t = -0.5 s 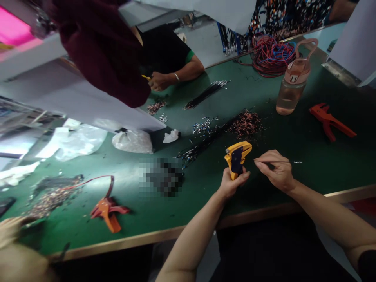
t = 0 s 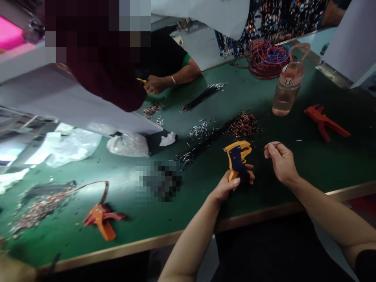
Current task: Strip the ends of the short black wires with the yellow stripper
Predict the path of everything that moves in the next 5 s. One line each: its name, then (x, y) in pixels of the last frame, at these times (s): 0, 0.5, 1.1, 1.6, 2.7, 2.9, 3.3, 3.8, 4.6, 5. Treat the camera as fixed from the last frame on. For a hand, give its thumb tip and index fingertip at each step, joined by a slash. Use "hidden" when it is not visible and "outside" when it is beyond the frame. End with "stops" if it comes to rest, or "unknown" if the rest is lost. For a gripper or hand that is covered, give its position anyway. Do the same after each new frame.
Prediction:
yellow and navy wire stripper: (237, 158) (242, 162) (243, 164) (239, 162) (242, 162) (244, 163) (243, 164) (242, 166) (226, 159) (229, 158)
short black wire: (280, 143) (273, 145) (269, 146) (270, 147) (275, 143) (275, 143) (272, 144) (271, 145) (280, 146) (273, 161)
left hand: (237, 182)/(251, 168) (240, 187)/(256, 172) (246, 186)/(254, 178) (248, 180)/(245, 182) (240, 187)/(255, 172) (240, 188)/(256, 174) (241, 187)/(255, 175) (246, 189)/(252, 180) (236, 182)/(245, 166) (236, 183)/(244, 159)
right hand: (267, 144)/(264, 150) (266, 144)/(263, 150) (260, 146)/(261, 155) (259, 147)/(260, 153) (268, 143)/(266, 151) (267, 143)/(265, 151) (263, 145)/(262, 154) (261, 146)/(262, 155) (262, 148)/(262, 155) (253, 159)/(252, 163)

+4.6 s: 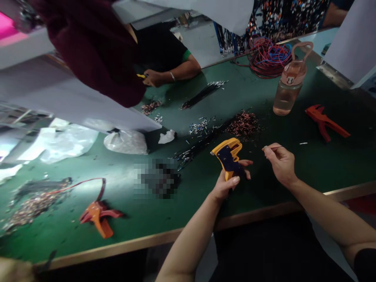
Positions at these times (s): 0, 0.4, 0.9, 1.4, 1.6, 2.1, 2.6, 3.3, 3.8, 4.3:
yellow and navy wire stripper: (227, 157) (230, 156) (233, 157) (234, 157) (233, 158) (233, 160) (233, 156) (242, 164) (242, 165) (229, 159)
short black wire: (281, 146) (274, 160) (279, 163) (273, 169) (273, 169) (272, 171) (280, 144) (275, 146) stops
left hand: (237, 180)/(246, 164) (236, 181)/(244, 158) (239, 181)/(249, 161) (241, 177)/(247, 166) (245, 179)/(246, 166) (247, 175)/(241, 178) (238, 181)/(248, 166) (244, 191)/(256, 174) (251, 185)/(251, 181) (242, 180)/(244, 173)
right hand: (263, 147)/(263, 154) (254, 158)/(252, 162) (259, 158)/(256, 161) (254, 163)/(251, 168) (253, 164)/(250, 169) (251, 166)/(250, 170) (269, 145)/(265, 151) (264, 146)/(262, 153) (263, 146)/(261, 154) (264, 145)/(265, 154)

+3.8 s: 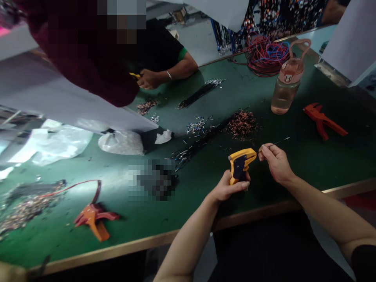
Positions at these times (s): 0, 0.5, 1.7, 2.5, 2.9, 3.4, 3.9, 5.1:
yellow and navy wire stripper: (240, 164) (226, 159) (235, 158) (233, 160) (235, 160) (240, 164) (239, 164) (225, 156)
short black wire: (272, 146) (274, 144) (268, 167) (269, 168) (272, 147) (270, 147) (269, 146) (266, 153)
left hand: (249, 185)/(249, 181) (240, 180)/(242, 173) (244, 181)/(247, 163) (245, 173)/(239, 177) (239, 184)/(248, 169) (242, 192)/(253, 175) (246, 187)/(249, 179) (236, 178)/(243, 158)
right hand: (261, 146)/(259, 154) (262, 144)/(263, 154) (249, 165)/(247, 169) (249, 166)/(247, 169) (262, 148)/(260, 153) (260, 148)/(258, 153) (258, 148)/(258, 154) (253, 154)/(253, 159)

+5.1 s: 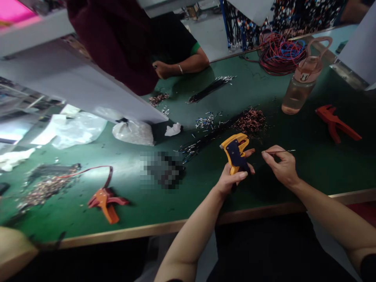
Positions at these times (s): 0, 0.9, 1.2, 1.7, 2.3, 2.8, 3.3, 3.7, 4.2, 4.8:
yellow and navy wire stripper: (234, 152) (241, 155) (241, 155) (240, 156) (247, 160) (248, 163) (248, 163) (225, 150) (236, 151) (176, 145)
short black wire: (276, 152) (272, 168) (273, 167) (272, 169) (283, 147) (277, 148) (277, 147) (279, 147) (274, 154) hidden
left hand: (245, 175)/(251, 156) (253, 177)/(253, 163) (253, 177)/(252, 164) (254, 173)/(249, 173) (252, 186)/(260, 170) (252, 190)/(259, 174) (260, 182)/(253, 180) (242, 170)/(243, 161) (249, 173)/(253, 154) (200, 155)/(198, 143)
right hand: (263, 152)/(261, 157) (256, 163)/(254, 167) (256, 164)/(254, 168) (256, 164)/(253, 167) (274, 148)/(272, 154) (267, 152)/(269, 156) (268, 151)/(269, 155) (268, 148)/(269, 154) (258, 155)/(258, 159) (252, 186)/(242, 169)

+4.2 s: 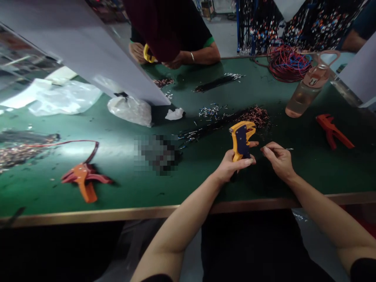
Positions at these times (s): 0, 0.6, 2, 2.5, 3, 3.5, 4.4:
yellow and navy wire stripper: (241, 139) (183, 123) (186, 127) (191, 129) (186, 127) (194, 129) (225, 142)
short black wire: (276, 148) hidden hidden hidden hidden hidden (259, 144)
left hand: (253, 161)/(256, 146) (207, 137)/(204, 126) (207, 139)/(204, 135) (210, 142)/(206, 134) (206, 139)/(205, 133) (211, 142)/(213, 135) (229, 162)/(238, 149)
right hand: (261, 148)/(259, 152) (249, 180)/(240, 163) (313, 155)/(312, 139) (255, 143)/(264, 129) (278, 188)/(266, 169) (246, 150)/(240, 143) (258, 141)/(250, 145)

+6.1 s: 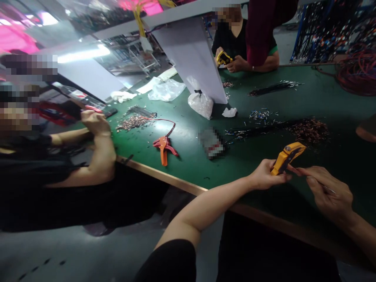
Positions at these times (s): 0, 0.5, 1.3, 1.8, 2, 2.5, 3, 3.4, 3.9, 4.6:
yellow and navy wire stripper: (286, 158) (278, 153) (283, 158) (282, 158) (285, 157) (286, 156) (265, 144) (291, 150) (306, 156) (289, 164)
short black wire: (316, 181) (313, 181) (319, 177) (316, 176) (320, 179) (324, 182) (319, 166) hidden hidden (339, 158)
left hand: (297, 181)/(292, 177) (288, 180)/(292, 163) (290, 187)/(295, 167) (292, 185)/(295, 169) (293, 185)/(295, 170) (299, 182)/(296, 178) (282, 166)/(285, 151) (311, 182)/(308, 170) (329, 186)/(319, 179) (298, 192)/(297, 183)
right hand: (304, 178)/(295, 171) (305, 179)/(293, 172) (309, 175)/(296, 169) (307, 174)/(295, 170) (308, 176)/(296, 173) (310, 177)/(300, 173) (312, 167)/(300, 176) (296, 188)/(286, 194) (315, 201)/(306, 203) (335, 156)/(321, 161)

